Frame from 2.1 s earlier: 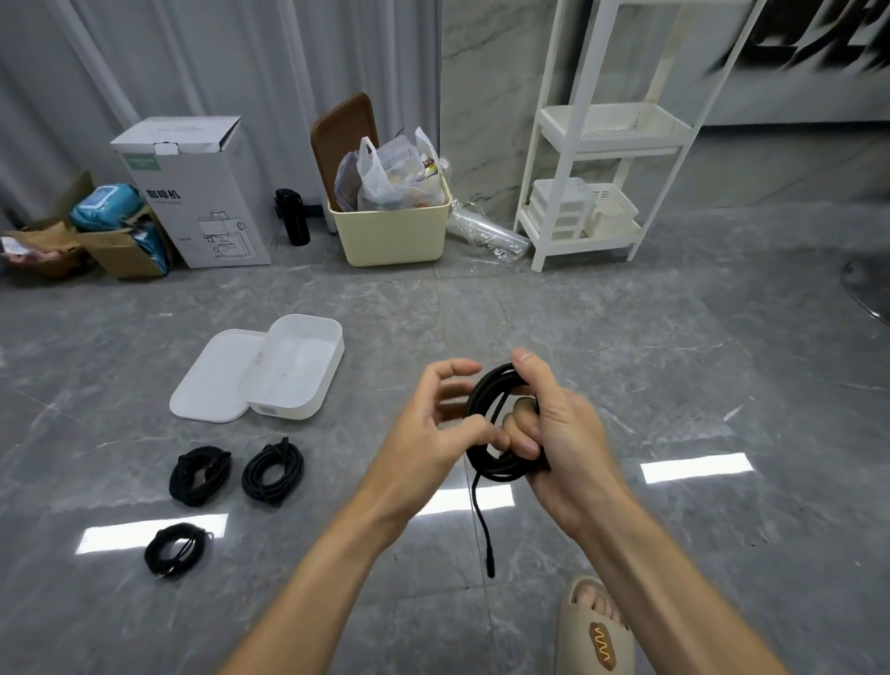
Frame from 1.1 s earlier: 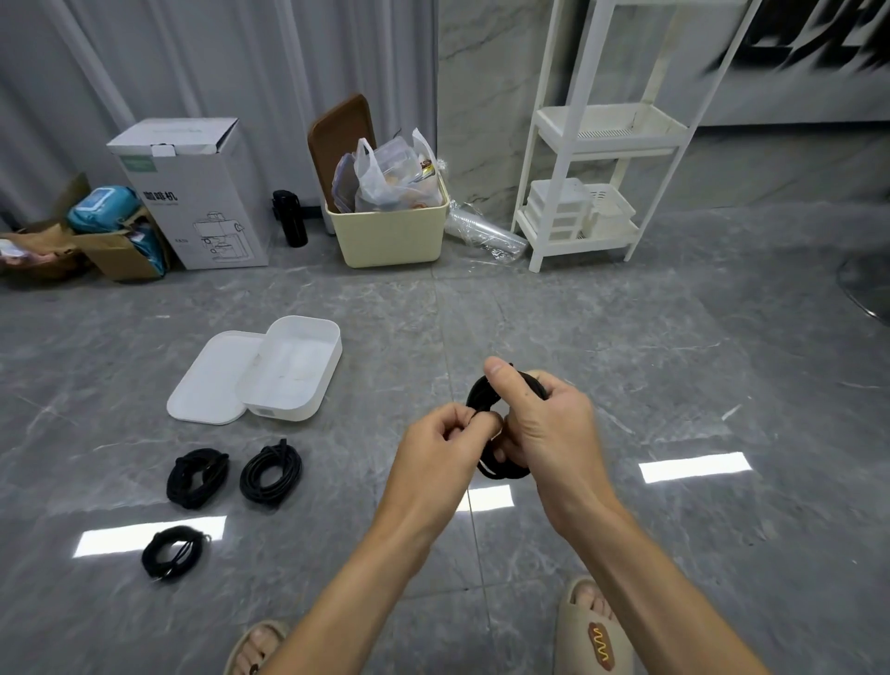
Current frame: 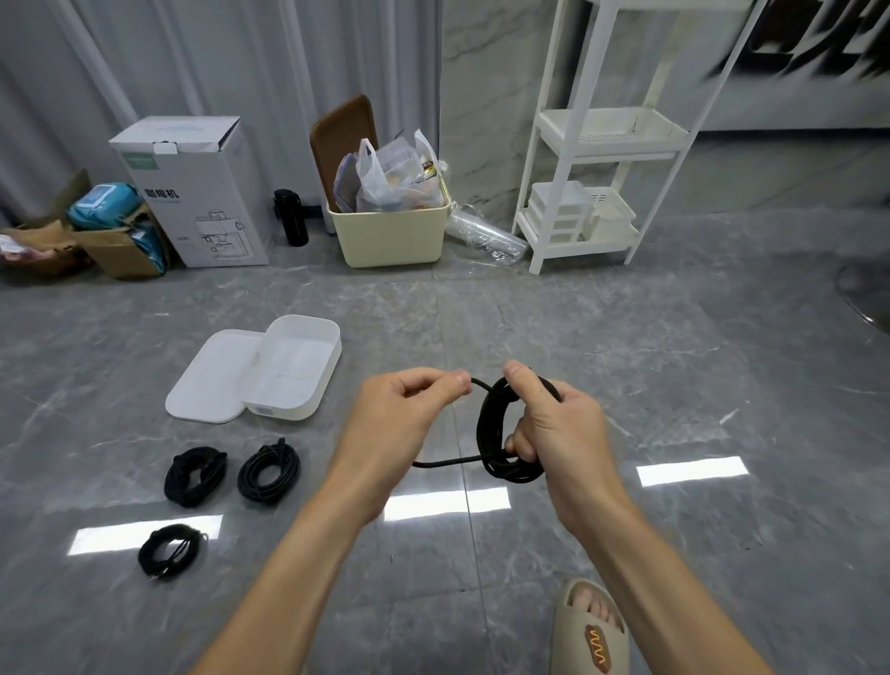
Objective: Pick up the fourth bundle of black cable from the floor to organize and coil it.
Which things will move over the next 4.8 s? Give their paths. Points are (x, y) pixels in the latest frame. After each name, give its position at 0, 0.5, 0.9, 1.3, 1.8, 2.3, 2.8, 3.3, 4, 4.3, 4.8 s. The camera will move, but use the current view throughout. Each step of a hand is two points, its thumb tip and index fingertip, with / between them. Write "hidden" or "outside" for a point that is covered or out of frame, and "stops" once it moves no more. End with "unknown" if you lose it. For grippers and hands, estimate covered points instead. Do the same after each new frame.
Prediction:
coiled black cable: (515, 430) (515, 426) (516, 422) (526, 421) (516, 417) (502, 422) (485, 447) (479, 451) (481, 430) (480, 428) (470, 435)
left hand: (467, 372)/(474, 395) (455, 374)/(466, 397) (474, 388)/(471, 407) (474, 399)/(478, 402) (468, 401)/(479, 420) (487, 419)/(497, 396) (474, 423)/(485, 407) (474, 413)/(477, 402) (443, 366)/(442, 356) (473, 417)/(450, 360) (458, 419)/(459, 391)
right hand: (505, 363)/(513, 401) (503, 363)/(515, 402) (515, 351)/(516, 377) (533, 357)/(524, 369) (523, 349)/(515, 368) (511, 361)/(493, 368) (488, 376)/(483, 413) (476, 409)/(483, 442) (482, 387)/(494, 418) (477, 389)/(491, 419) (468, 401)/(474, 423)

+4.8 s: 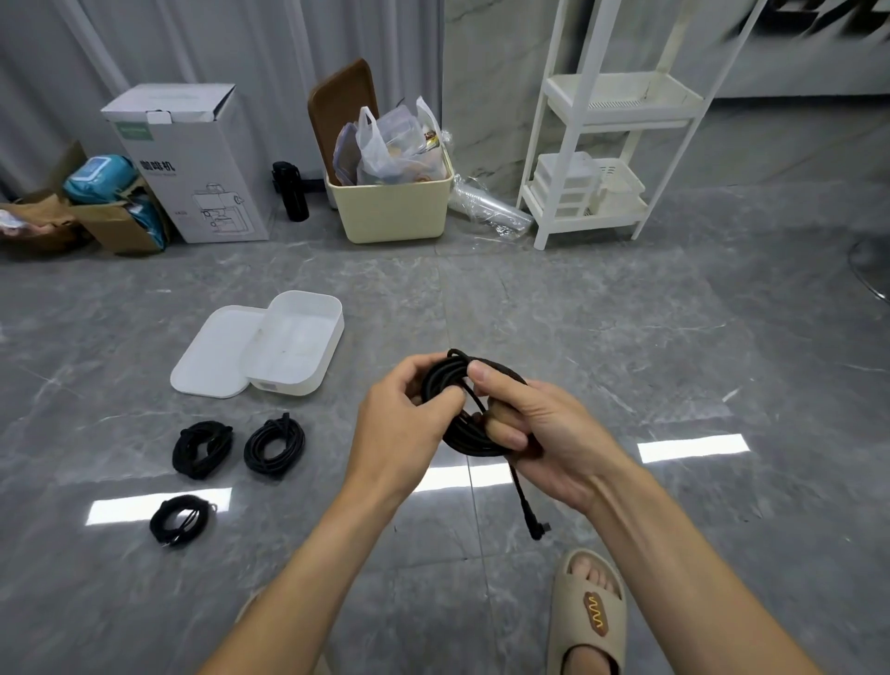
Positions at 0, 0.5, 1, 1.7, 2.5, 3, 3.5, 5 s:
coiled black cable: (473, 406) (474, 414) (494, 417) (486, 398) (499, 396) (504, 397) (503, 415) (508, 437)
left hand: (461, 391)/(462, 363) (463, 411)/(436, 375) (485, 407)/(456, 361) (483, 379)/(496, 396) (478, 377)/(463, 399) (462, 361)/(453, 390) (495, 381)/(509, 386) (495, 401)/(520, 401)
right hand: (471, 372)/(476, 394) (463, 405)/(455, 409) (482, 406)/(482, 417) (488, 415)/(475, 411) (495, 360)/(497, 370) (501, 355)/(503, 369) (514, 379)/(495, 390) (498, 353)/(538, 429)

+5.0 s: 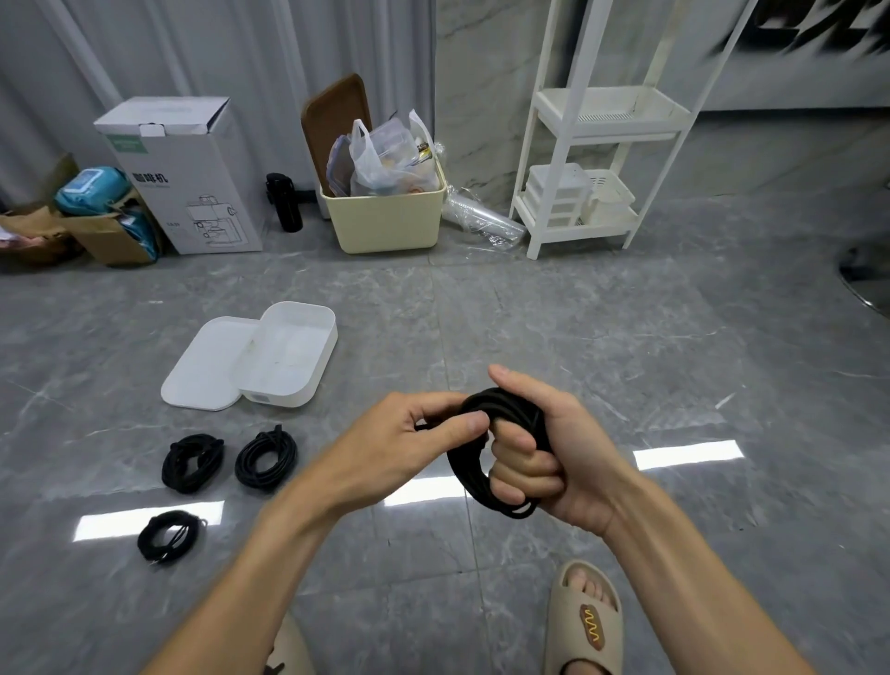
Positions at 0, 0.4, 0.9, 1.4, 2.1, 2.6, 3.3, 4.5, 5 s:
coiled black cable: (498, 451) (502, 429) (492, 428) (482, 433) (498, 421) (502, 415) (494, 402) (515, 387) (463, 422)
left hand: (484, 415)/(510, 414) (464, 406)/(472, 398) (454, 368)/(463, 384) (458, 360)/(470, 386) (454, 360)/(472, 336) (492, 432)/(489, 367) (485, 399)/(458, 331) (489, 416)/(475, 418) (426, 364)/(457, 355)
right hand: (487, 366)/(527, 443) (508, 348)/(542, 421) (495, 348)/(527, 412) (469, 374)/(489, 419) (502, 354)/(521, 394) (504, 353)/(524, 389) (510, 343)/(485, 372) (546, 336)/(537, 368) (469, 377)/(443, 388)

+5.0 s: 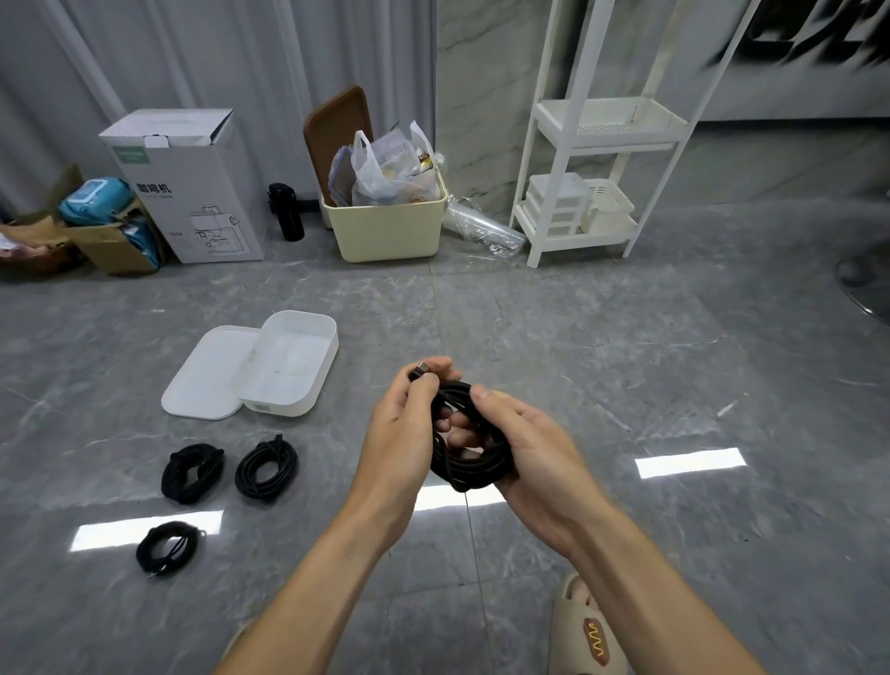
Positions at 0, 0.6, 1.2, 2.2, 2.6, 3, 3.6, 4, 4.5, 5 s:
coiled black cable: (466, 434) (450, 414) (455, 414) (453, 420) (472, 426) (491, 420) (495, 428) (502, 437) (501, 426) (496, 423)
left hand: (428, 376)/(459, 367) (404, 358)/(435, 360) (414, 352)/(428, 372) (419, 359)/(436, 367) (433, 372)/(449, 370) (460, 378)/(467, 371) (453, 402)/(458, 406) (444, 393)/(456, 417) (474, 391)/(460, 404) (463, 387)/(465, 392)
right hand: (471, 389)/(446, 400) (469, 388)/(446, 410) (474, 381)/(437, 386) (460, 410)/(447, 417) (457, 422)/(461, 406) (479, 387)/(472, 379) (473, 398)/(466, 390) (476, 413)/(471, 393) (484, 407)/(472, 393) (485, 400)/(482, 393)

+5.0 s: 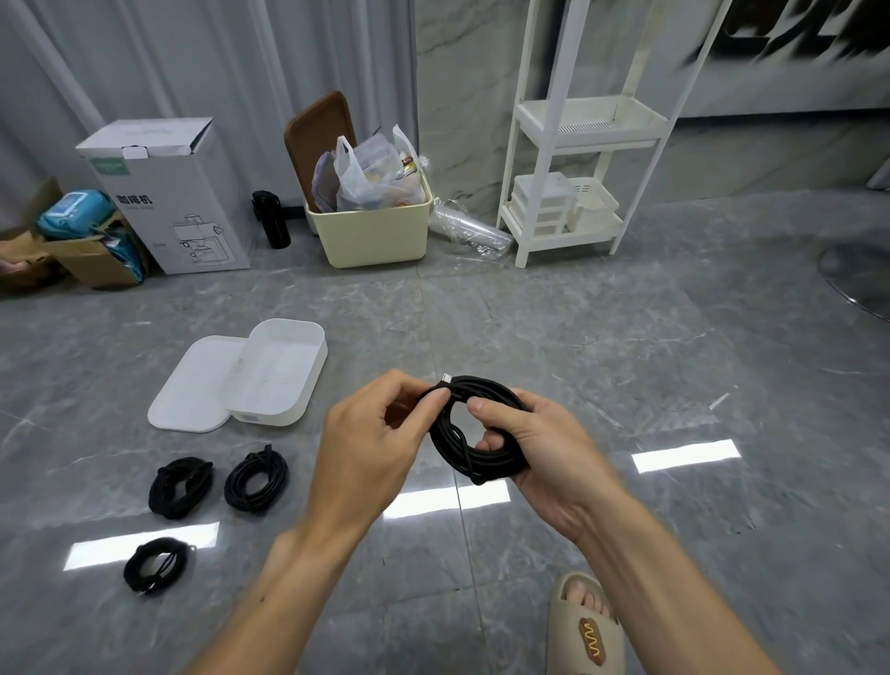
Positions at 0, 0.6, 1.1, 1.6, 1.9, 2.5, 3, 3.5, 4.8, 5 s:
coiled black cable: (477, 427) (468, 431) (463, 450) (465, 441) (465, 420) (464, 444) (466, 479) (459, 463) (429, 445) (437, 449)
left hand: (442, 393)/(444, 398) (419, 377)/(434, 387) (441, 378)/(464, 413) (423, 344)/(474, 380) (462, 394)/(458, 365) (440, 355)/(480, 393) (464, 371)/(499, 433) (469, 382)/(493, 407) (399, 386)/(430, 398) (407, 377)/(431, 380)
right hand: (466, 404)/(464, 398) (461, 399)/(463, 389) (450, 403)/(449, 405) (460, 410)/(450, 405) (493, 361)/(470, 375) (461, 372)/(451, 399) (467, 373)/(454, 415) (466, 371)/(444, 404) (417, 403)/(409, 398) (435, 401)/(416, 396)

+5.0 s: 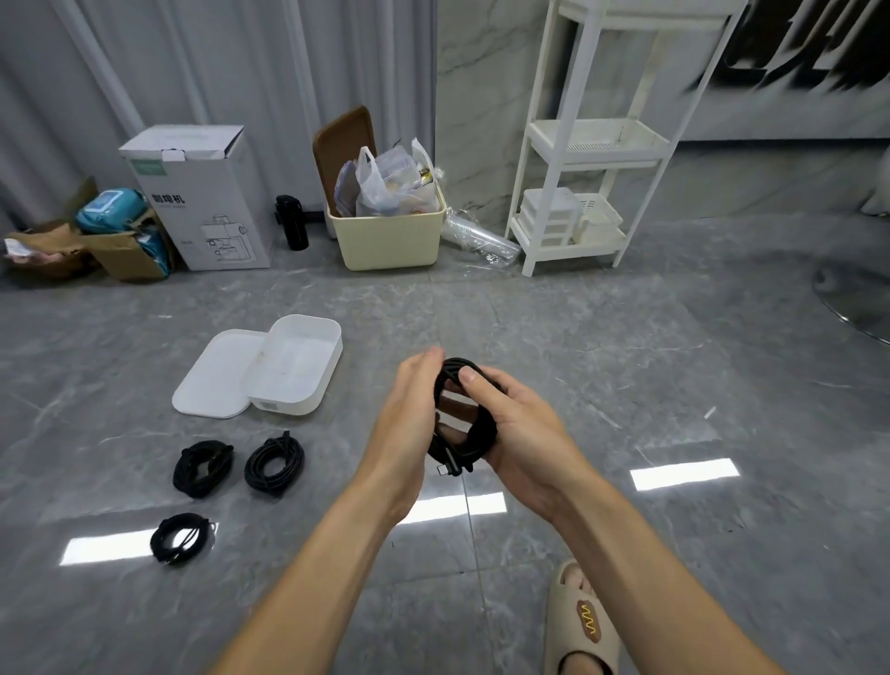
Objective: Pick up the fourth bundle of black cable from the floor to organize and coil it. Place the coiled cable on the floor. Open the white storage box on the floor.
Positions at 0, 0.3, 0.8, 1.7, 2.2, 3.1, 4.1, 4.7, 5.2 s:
coiled black cable: (462, 413) (476, 402) (532, 391) (351, 415) (227, 432) (231, 495) (247, 527) stops
left hand: (440, 349)/(457, 355) (513, 403)/(477, 317) (565, 473)/(534, 257) (390, 496)/(404, 274) (255, 475)/(257, 328) (249, 510)/(224, 459) (228, 489)/(213, 483) (259, 389)/(251, 377) (261, 345)/(253, 333)
right hand: (461, 372)/(444, 370) (480, 357)/(455, 360) (507, 307)/(460, 327) (293, 372)/(240, 357) (195, 398)/(155, 396) (243, 472)/(258, 447) (277, 486)/(286, 454) (296, 403)/(304, 374) (295, 356)/(302, 336)

